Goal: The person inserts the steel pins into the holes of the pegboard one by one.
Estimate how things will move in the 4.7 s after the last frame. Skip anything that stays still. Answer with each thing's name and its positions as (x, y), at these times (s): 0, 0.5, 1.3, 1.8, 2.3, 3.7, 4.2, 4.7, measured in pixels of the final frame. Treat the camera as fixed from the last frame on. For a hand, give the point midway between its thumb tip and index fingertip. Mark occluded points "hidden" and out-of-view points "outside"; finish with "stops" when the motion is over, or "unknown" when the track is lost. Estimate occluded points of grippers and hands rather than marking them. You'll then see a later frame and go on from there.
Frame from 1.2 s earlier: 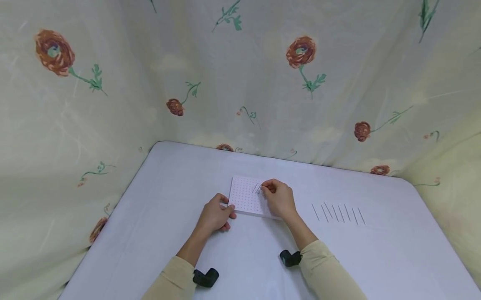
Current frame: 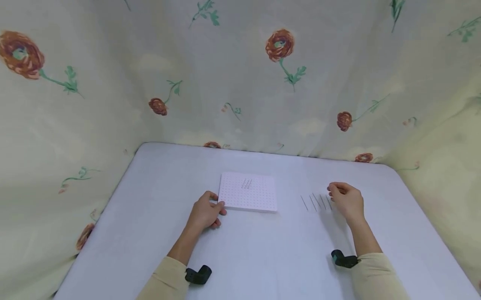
thin steel pin: (348, 202) (348, 202) (348, 202) (347, 201) (347, 200) (348, 194) (347, 194) (337, 198)
right hand: (330, 182) (358, 202) (353, 209) (353, 208) (352, 209) (356, 196) (352, 196) (342, 189)

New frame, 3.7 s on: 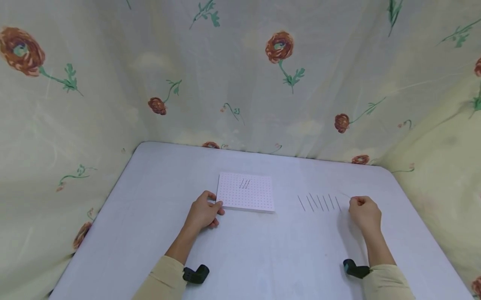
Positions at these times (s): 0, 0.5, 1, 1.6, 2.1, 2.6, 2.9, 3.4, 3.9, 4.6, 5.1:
thin steel pin: (345, 195) (344, 195) (334, 199) (318, 194) (303, 188) (284, 184) (275, 185) (259, 185) (252, 184) stops
right hand: (353, 197) (349, 197) (338, 190) (321, 182) (308, 176) (288, 173) (279, 174) (268, 177) (259, 178) (256, 180) (276, 179)

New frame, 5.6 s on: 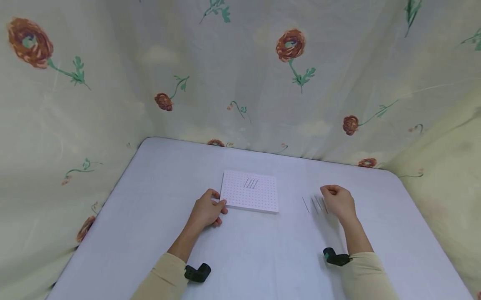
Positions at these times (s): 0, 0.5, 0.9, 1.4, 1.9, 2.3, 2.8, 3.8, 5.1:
thin steel pin: (343, 206) (343, 206) (343, 206) (343, 206) (340, 205) (341, 204) (342, 201) (343, 194) (317, 188)
right hand: (322, 185) (343, 203) (344, 209) (347, 211) (346, 211) (343, 211) unknown

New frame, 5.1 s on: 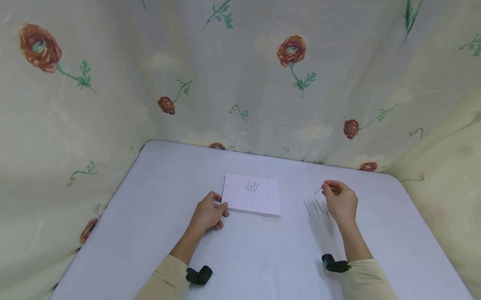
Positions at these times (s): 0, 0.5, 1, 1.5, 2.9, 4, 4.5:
thin steel pin: (318, 191) (296, 185) (277, 184) (264, 186) (260, 187) stops
right hand: (324, 181) (302, 175) (284, 174) (272, 178) (267, 181) (270, 184) (297, 189)

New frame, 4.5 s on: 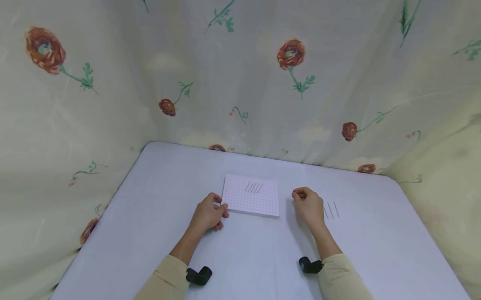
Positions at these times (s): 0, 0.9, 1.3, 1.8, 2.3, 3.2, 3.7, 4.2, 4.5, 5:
thin steel pin: (337, 209) (337, 209) (337, 209) (335, 207) (335, 207) (337, 208) (337, 208) (338, 196) (336, 194) (330, 198)
right hand: (296, 190) (338, 206) (339, 213) (342, 213) (339, 211) (339, 214) (340, 210) (344, 199) (341, 197) (337, 191)

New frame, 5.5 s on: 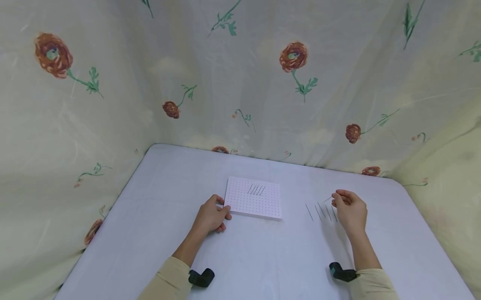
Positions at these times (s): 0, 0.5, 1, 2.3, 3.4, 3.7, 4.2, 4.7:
thin steel pin: (327, 200) (316, 196) (301, 193) (269, 192) stops
right hand: (334, 189) (323, 186) (307, 183) (275, 183) (271, 186) (271, 187) (277, 186) (297, 185)

